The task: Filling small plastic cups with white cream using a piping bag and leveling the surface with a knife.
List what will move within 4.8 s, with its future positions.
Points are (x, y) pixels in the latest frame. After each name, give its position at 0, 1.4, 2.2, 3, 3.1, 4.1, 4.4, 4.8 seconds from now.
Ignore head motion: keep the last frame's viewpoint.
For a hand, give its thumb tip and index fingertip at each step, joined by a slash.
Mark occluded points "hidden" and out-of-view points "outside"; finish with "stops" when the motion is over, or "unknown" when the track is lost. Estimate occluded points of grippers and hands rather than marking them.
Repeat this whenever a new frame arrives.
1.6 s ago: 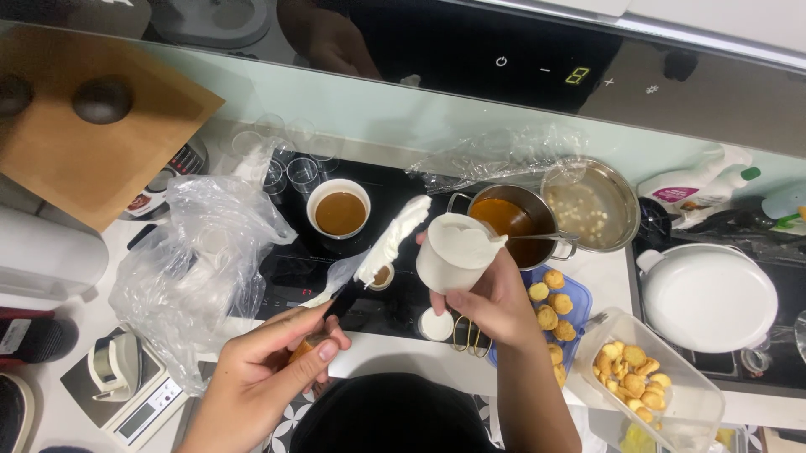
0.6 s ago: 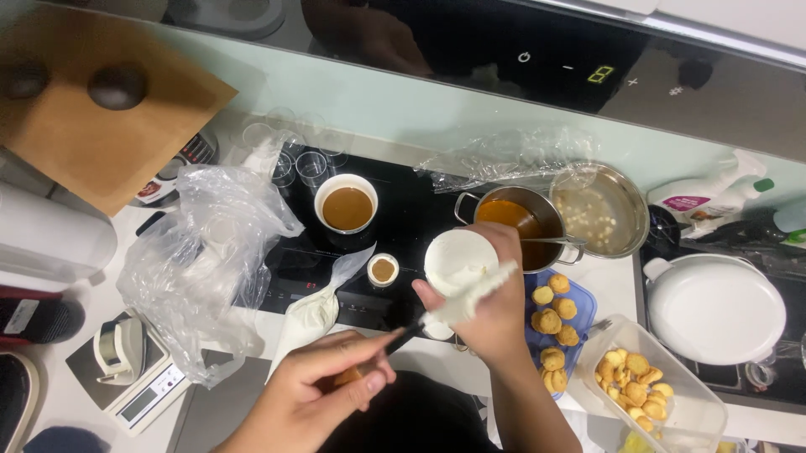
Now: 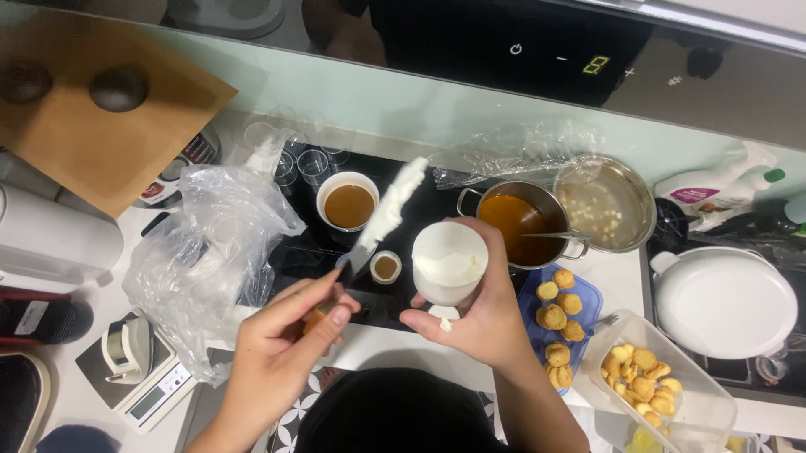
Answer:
wooden-handled icing spatula: (361, 254) (204, 344) outside (168, 401) (214, 380) (371, 285) (417, 298) (428, 338)
plastic cup filled with white cream: (450, 262) (428, 254) (432, 261) (432, 261) (432, 261) (467, 270) (468, 292) (475, 275)
dark blue cloth: (73, 442) (73, 442) outside (79, 452) stops
left hand: (342, 316)/(345, 271) (211, 389)/(216, 355) outside outside/(184, 432) (209, 429)/(221, 395) (345, 342)/(352, 294) (359, 339)/(384, 296) (363, 372)/(396, 339)
right hand: (410, 319)/(449, 230) (415, 274)/(434, 241) outside (355, 319)/(354, 298) (422, 287)/(434, 257) (457, 315)/(446, 245) (451, 338)/(443, 259) (446, 320)/(458, 242)

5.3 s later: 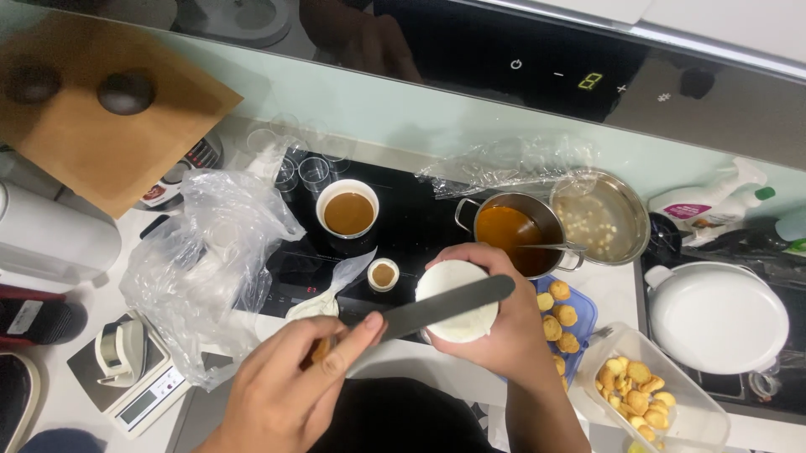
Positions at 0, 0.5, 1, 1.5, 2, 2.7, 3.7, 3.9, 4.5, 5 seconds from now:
wooden-handled icing spatula: (409, 317) (372, 300) (422, 286) (425, 298) (440, 333) (365, 257) (360, 190) (336, 215) stops
plastic cup filled with white cream: (456, 301) (457, 306) (455, 323) (446, 325) (449, 313) (465, 284) (465, 269) (435, 276) (329, 356) (299, 316)
dark blue cloth: (66, 442) (66, 442) (66, 442) (66, 442) (66, 442) (66, 442) (66, 442) (66, 442) (66, 442) outside
left hand: (339, 361)/(374, 318) (335, 357)/(349, 321) (365, 329)/(371, 319) (352, 332)/(362, 313) (349, 379)/(373, 334) (354, 286)/(367, 279) (390, 220)/(362, 188) (461, 347)/(372, 233) (271, 426)/(115, 301) outside
right hand: (422, 328)/(448, 260) (457, 353)/(431, 270) (507, 332)/(420, 302) (490, 353)/(416, 295) (481, 346)/(424, 277) (497, 311)/(439, 255) (426, 308)/(467, 233) (390, 316)/(435, 241) (312, 435)/(280, 337) (327, 364)/(248, 289)

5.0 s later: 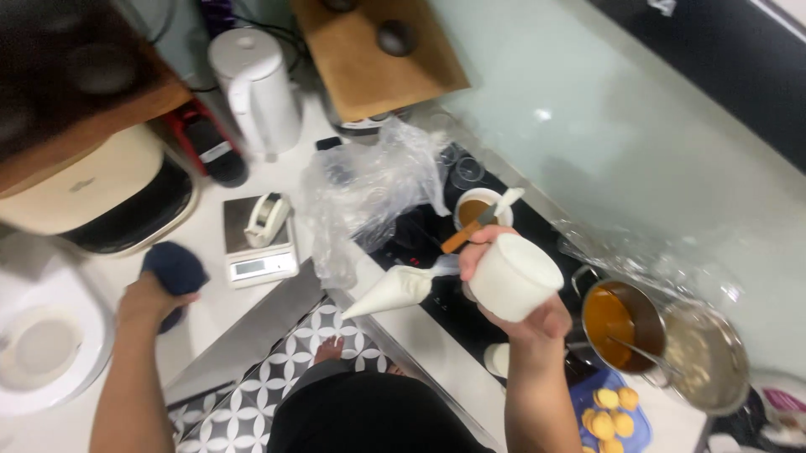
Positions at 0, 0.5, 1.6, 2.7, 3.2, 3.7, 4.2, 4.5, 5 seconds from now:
plastic cup filled with white cream: (514, 277) (515, 259) (511, 305) (448, 336) (421, 391) (451, 350) (478, 312) (474, 285) (482, 258)
left hand: (198, 301)/(154, 291) (182, 298)/(171, 291) (242, 225)/(238, 234) (335, 352)/(338, 336) (339, 440)/(345, 419) unknown
right hand: (551, 323)/(479, 234) (578, 289)/(482, 233) (499, 334)/(494, 271) (447, 374)/(434, 305) (424, 421)/(392, 388) (474, 407)/(456, 384) (461, 354)/(469, 283) (455, 326)/(469, 252) (471, 297)/(474, 222)

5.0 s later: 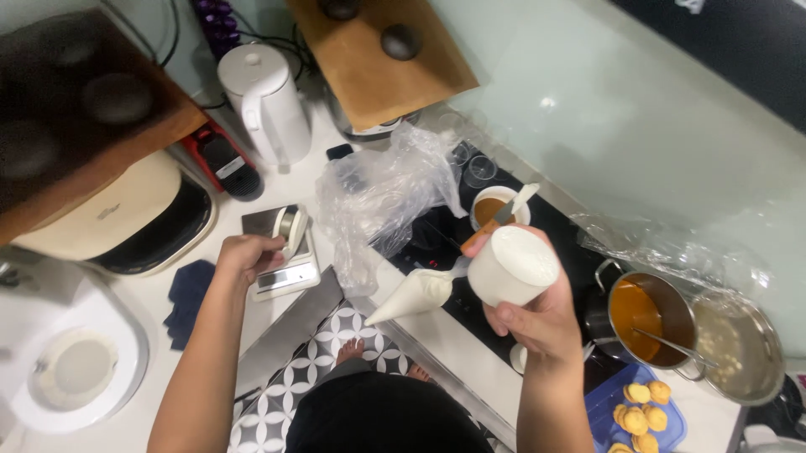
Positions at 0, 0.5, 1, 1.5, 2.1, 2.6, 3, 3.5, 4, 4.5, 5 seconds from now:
plastic cup filled with white cream: (513, 267) (504, 257) (527, 238) (523, 236) (579, 248) (594, 260) (596, 266) (596, 270) (596, 271) (608, 287) (607, 282)
left hand: (281, 238)/(277, 241) (275, 255)/(270, 257) (265, 256)/(258, 262) (437, 295)/(434, 285) (529, 304)/(521, 297) (550, 309)/(529, 307) (557, 315)/(533, 315) (559, 315)/(535, 315) (559, 305)/(532, 307) (566, 319)/(509, 315) (548, 332)/(522, 301)
right hand: (505, 308)/(501, 229) (501, 300)/(489, 222) (538, 285)/(499, 202) (517, 289)/(505, 198) (545, 298)/(573, 204) (550, 312)/(589, 212) (547, 316)/(594, 218) (546, 319)/(596, 222) (545, 320)/(599, 224) (553, 342)/(614, 240) (616, 351)/(584, 231)

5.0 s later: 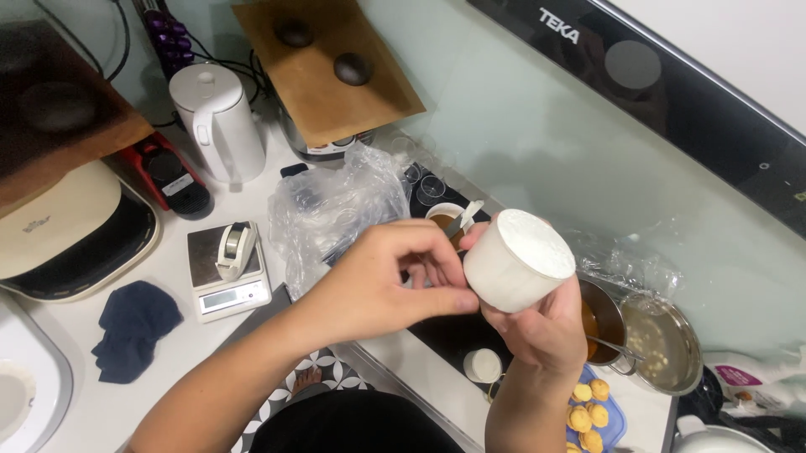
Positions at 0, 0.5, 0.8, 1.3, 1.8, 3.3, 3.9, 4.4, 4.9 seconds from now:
plastic cup filled with white cream: (519, 260) (501, 267) (503, 262) (500, 257) (505, 260) (493, 325) (549, 305) (550, 306) (526, 307)
clear plastic lid: hidden hidden hidden hidden hidden hidden hidden (398, 371) (512, 286)
left hand: (471, 305)/(451, 282) (486, 295)/(456, 252) (479, 291)/(455, 247) (491, 301)/(460, 241) (479, 326)/(460, 248) (332, 233)/(340, 219) (337, 227)/(331, 223) (400, 396)/(394, 383) (507, 326)/(523, 261)
right hand: (525, 314)/(502, 222) (478, 325)/(488, 225) (503, 314)/(485, 220) (510, 307)/(481, 222) (520, 308)/(478, 223) (474, 345)/(497, 306) (524, 324)/(549, 282) (526, 321)/(554, 284) (505, 333)/(536, 282)

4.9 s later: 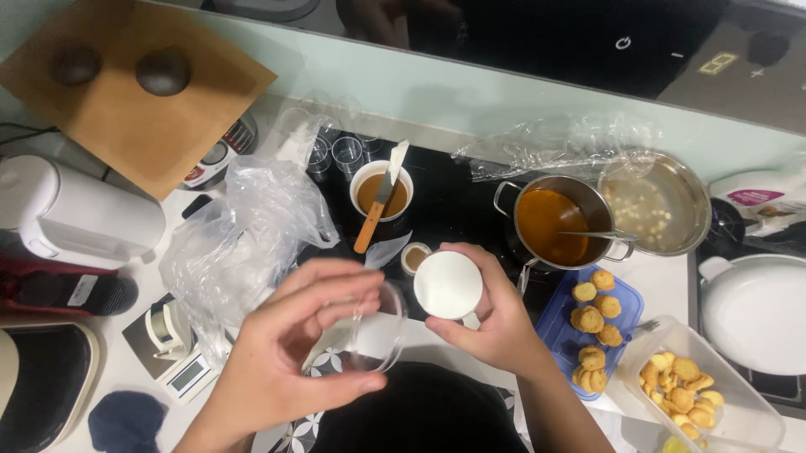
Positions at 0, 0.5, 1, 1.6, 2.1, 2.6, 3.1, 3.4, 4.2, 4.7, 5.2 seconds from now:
plastic cup filled with white cream: (448, 286) (453, 301) (455, 308) (457, 309) (456, 313) (458, 324) (459, 325) (460, 326) (461, 334) (463, 335) (463, 329)
clear plastic lid: (371, 326) (443, 303) (444, 307) (442, 309) (440, 313) (440, 323) (442, 325) (442, 325) (444, 336) (445, 337) (448, 330)
left hand: (378, 384)/(378, 282) (444, 349)/(440, 265) (446, 357)/(443, 267) (445, 360)/(443, 268) (443, 364)/(444, 273) (442, 371)/(453, 286) (441, 373)/(457, 292) (444, 371)/(458, 291) (445, 376)/(456, 300) (445, 378)/(461, 304) (443, 368)/(464, 297)
right hand: (433, 327)/(450, 251) (435, 342)/(451, 257) (445, 347)/(452, 264) (443, 350)/(450, 265) (442, 354)/(449, 271) (442, 359)/(446, 276) (445, 359)/(446, 281) (446, 355)/(451, 279) (444, 362)/(455, 287) (440, 365)/(454, 291) (444, 360)/(458, 286)

